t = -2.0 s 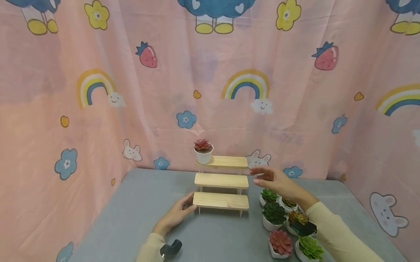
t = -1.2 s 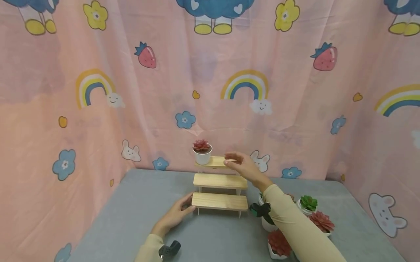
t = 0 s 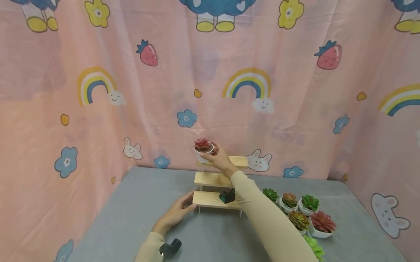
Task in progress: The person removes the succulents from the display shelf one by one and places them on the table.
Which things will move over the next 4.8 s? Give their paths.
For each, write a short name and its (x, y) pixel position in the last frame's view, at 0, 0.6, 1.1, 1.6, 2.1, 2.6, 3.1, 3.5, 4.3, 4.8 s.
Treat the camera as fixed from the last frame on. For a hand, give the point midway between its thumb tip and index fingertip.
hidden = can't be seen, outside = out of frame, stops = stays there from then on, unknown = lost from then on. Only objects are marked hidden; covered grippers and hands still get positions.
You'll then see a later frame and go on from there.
red succulent in round white pot: (203, 151) (204, 150) (206, 153) (217, 154) (232, 156) (245, 164) (258, 171) (266, 177) (283, 186) (299, 193)
right hand: (211, 147) (209, 147) (213, 148) (225, 150) (239, 152) (252, 160) (264, 166) (274, 172) (292, 179) (308, 186)

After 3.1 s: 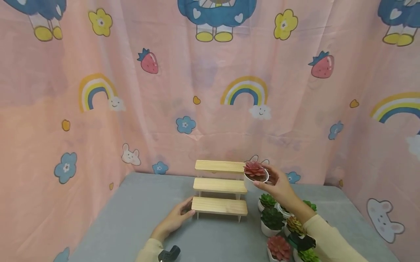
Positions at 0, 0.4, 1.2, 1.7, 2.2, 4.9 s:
red succulent in round white pot: (256, 175) (264, 182) (281, 190) (296, 197) (316, 212) hidden
right hand: (262, 171) (272, 176) (289, 184) (305, 190) (327, 206) unknown

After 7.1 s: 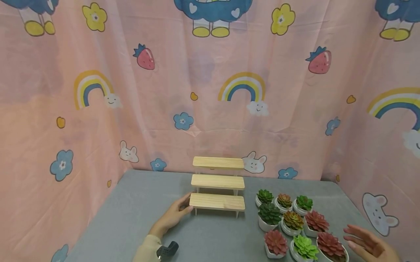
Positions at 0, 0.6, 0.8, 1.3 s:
right hand: (346, 227) (326, 209) (316, 203) (288, 191)

